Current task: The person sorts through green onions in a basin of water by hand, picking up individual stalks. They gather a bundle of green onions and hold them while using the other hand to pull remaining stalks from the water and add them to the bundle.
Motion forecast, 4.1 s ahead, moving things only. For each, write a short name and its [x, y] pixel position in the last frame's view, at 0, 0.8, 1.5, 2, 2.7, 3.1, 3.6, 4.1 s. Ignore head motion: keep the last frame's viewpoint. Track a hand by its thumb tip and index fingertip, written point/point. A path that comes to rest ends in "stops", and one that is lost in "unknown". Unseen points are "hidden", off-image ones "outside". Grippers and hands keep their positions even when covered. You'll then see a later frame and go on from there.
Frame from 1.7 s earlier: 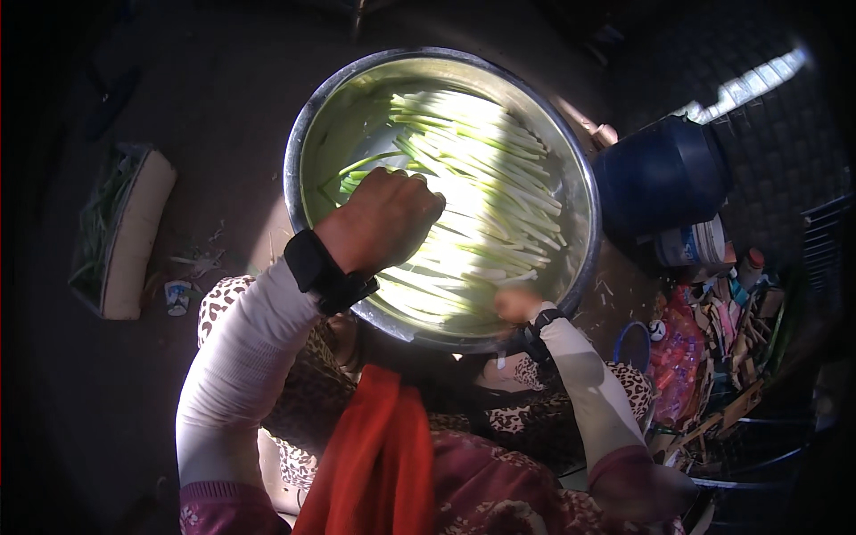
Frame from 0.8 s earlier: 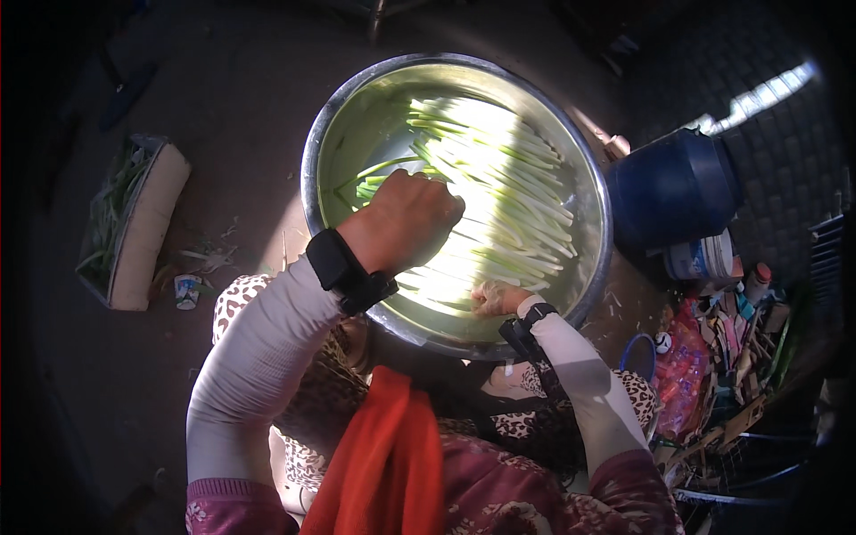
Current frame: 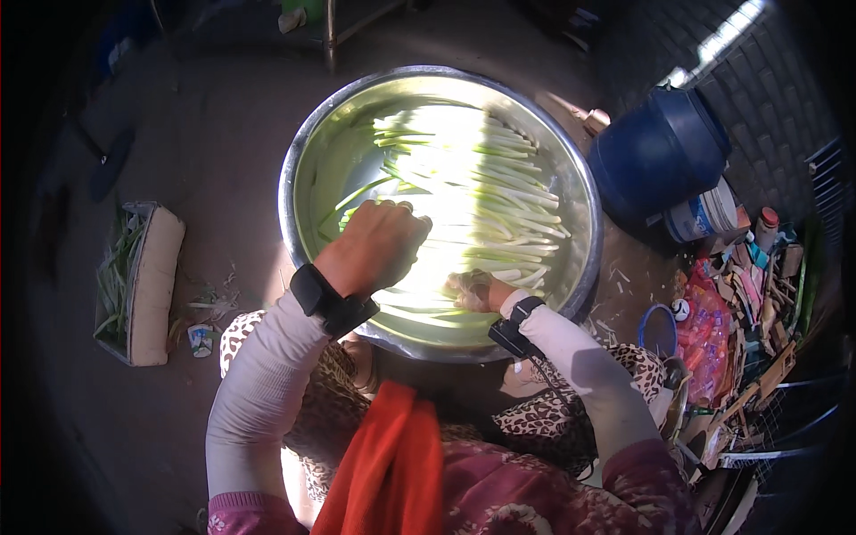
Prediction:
left hand: [407, 242]/[413, 230] [404, 250]/[415, 229] [397, 245]/[410, 223] [421, 252]/[430, 229] [402, 253]/[417, 225] [401, 252]/[418, 227] [418, 265]/[430, 242] [439, 268]/[444, 246]
right hand: [452, 300]/[451, 285] [430, 279]/[428, 277] [438, 262]/[438, 266] [462, 269]/[463, 276] [645, 254]/[647, 263] [654, 266]/[656, 273] [644, 264]/[663, 264] [649, 269]/[667, 268]

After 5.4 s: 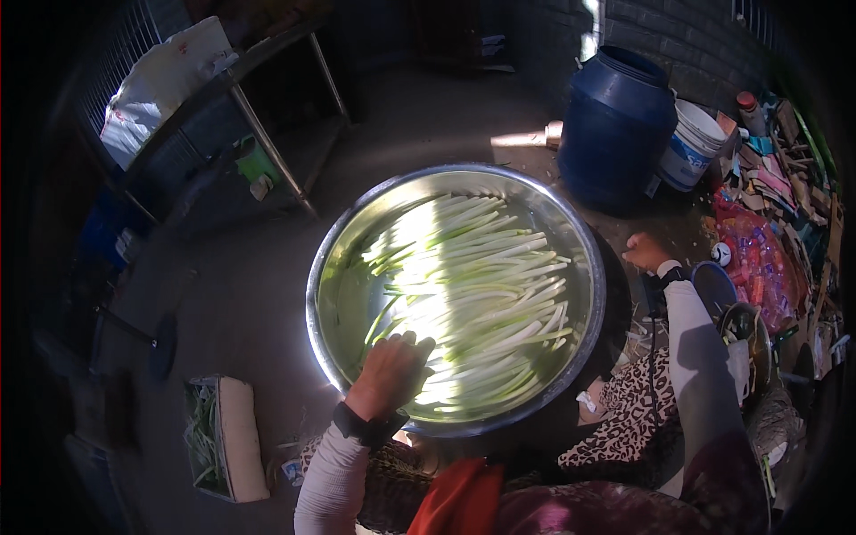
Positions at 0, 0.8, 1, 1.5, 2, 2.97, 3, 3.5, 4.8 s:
left hand: [429, 373]/[431, 345] [388, 314]/[382, 257] [378, 299]/[361, 247] [411, 343]/[416, 315] [424, 364]/[426, 341] [414, 366]/[418, 338] [413, 366]/[417, 338] [388, 317]/[383, 260] [406, 325]/[395, 278]

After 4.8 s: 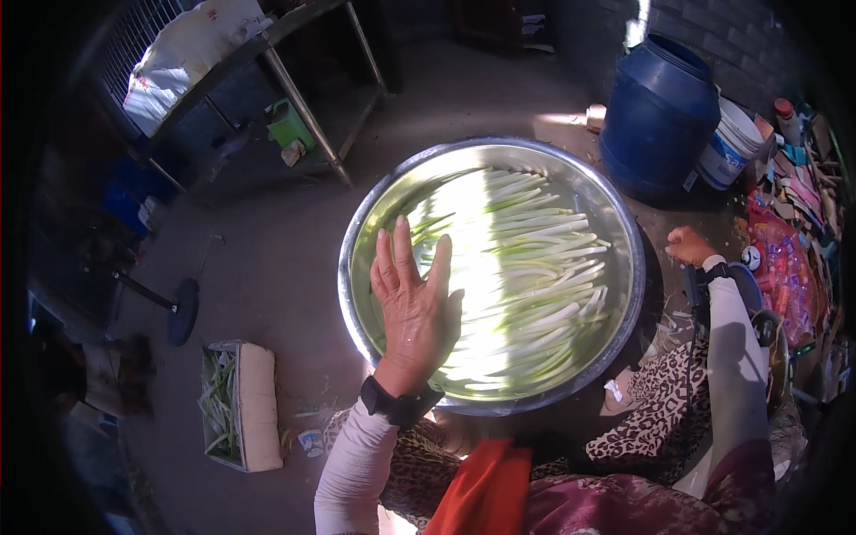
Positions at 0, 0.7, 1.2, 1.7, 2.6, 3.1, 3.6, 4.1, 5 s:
left hand: [449, 294]/[443, 244] [458, 335]/[463, 295] [450, 338]/[454, 306] [451, 345]/[456, 311] [444, 342]/[448, 311] [467, 330]/[463, 332] [458, 340]/[454, 336] [460, 344]/[458, 339] [444, 359]/[447, 337]
right hand: [666, 249]/[668, 241] [670, 250]/[672, 233] [663, 246]/[669, 227] [671, 235]/[682, 237] [645, 274]/[646, 237] [580, 343]/[579, 323] [545, 383]/[552, 378] [550, 374]/[561, 373] [533, 385]/[543, 384]

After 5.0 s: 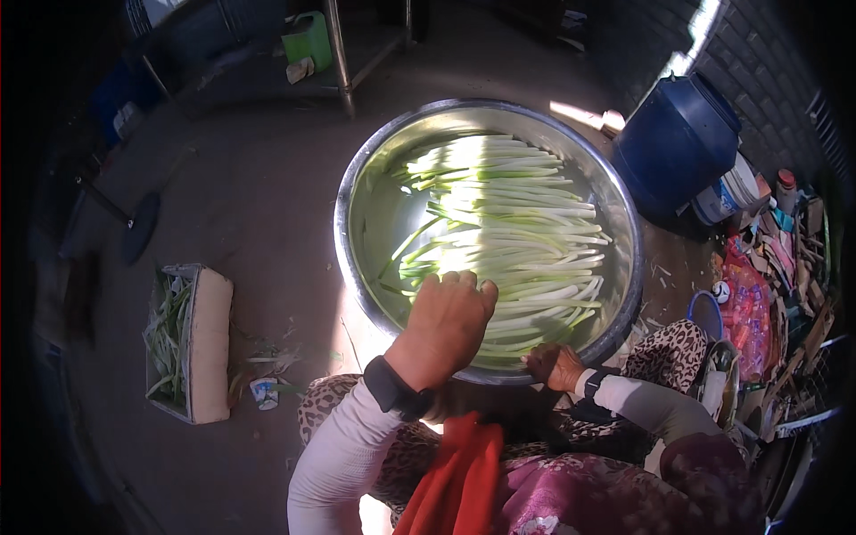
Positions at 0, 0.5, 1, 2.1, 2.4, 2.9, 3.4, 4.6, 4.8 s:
bundle of green onions: hidden hidden hidden hidden hidden hidden [533, 258] [455, 276] [450, 270]
left hand: [475, 318]/[481, 294] [464, 322]/[473, 286] [460, 313]/[473, 276] [463, 271]/[472, 242] [475, 281]/[480, 257] [487, 317]/[478, 308] [534, 311]/[527, 301] [470, 300]/[470, 301] [478, 298]/[474, 294]
right hand: [528, 361]/[534, 362] [534, 330]/[539, 329] [535, 323]/[533, 315] [517, 358]/[503, 348] [514, 343]/[500, 330] [514, 313]/[509, 302] [538, 264]/[523, 256] [514, 348]/[508, 330] [521, 353]/[512, 340]

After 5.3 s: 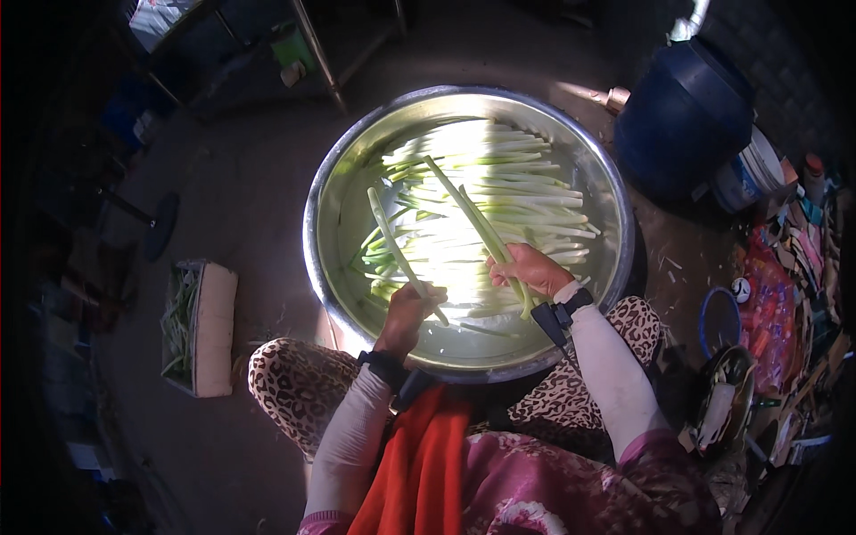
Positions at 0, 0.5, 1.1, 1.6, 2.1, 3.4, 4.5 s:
bundle of green onions: [401, 261] [473, 249] [459, 240] [444, 243] [435, 246] [457, 245] [413, 257]
left hand: [438, 300]/[440, 294] [468, 295]/[474, 291] [464, 296]/[472, 289] [450, 287]/[459, 279] [451, 285]/[458, 278] [467, 296]/[473, 285] [423, 269]/[435, 266]
right hand: [494, 274]/[488, 268] [483, 249]/[467, 233] [462, 252]/[449, 232] [449, 261]/[440, 242] [451, 255]/[443, 241] [457, 238]/[451, 230] [439, 297]/[436, 264]

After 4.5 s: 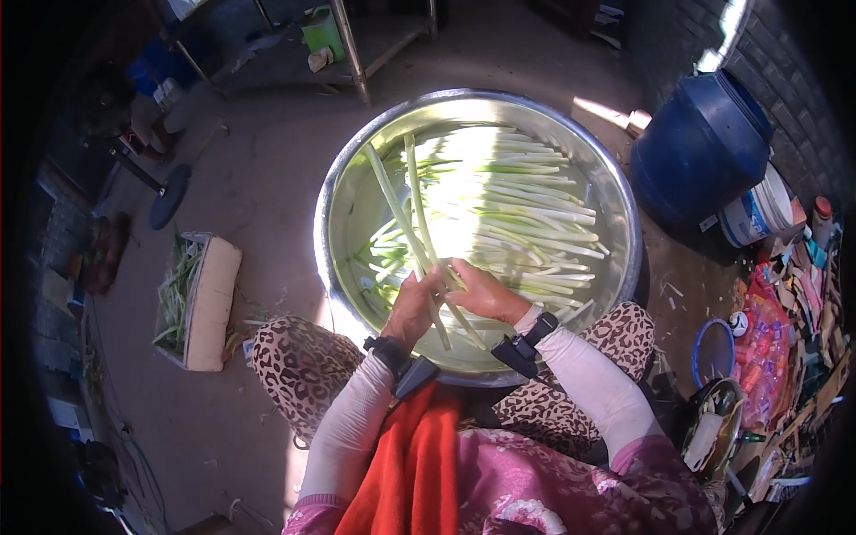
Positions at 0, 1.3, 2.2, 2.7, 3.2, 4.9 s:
bundle of green onions: [425, 254] [388, 250] [383, 254] [377, 251] [382, 248] [395, 253]
left hand: [434, 267]/[446, 265] [395, 241]/[405, 242] [373, 235]/[386, 239] [387, 237]/[389, 240] [381, 231]/[397, 236] [412, 254]/[414, 257]
right hand: [446, 296]/[447, 264] [467, 302]/[466, 305] [509, 263]/[510, 271] [681, 305]/[690, 290] [613, 228]/[612, 206] [499, 305]/[498, 303]

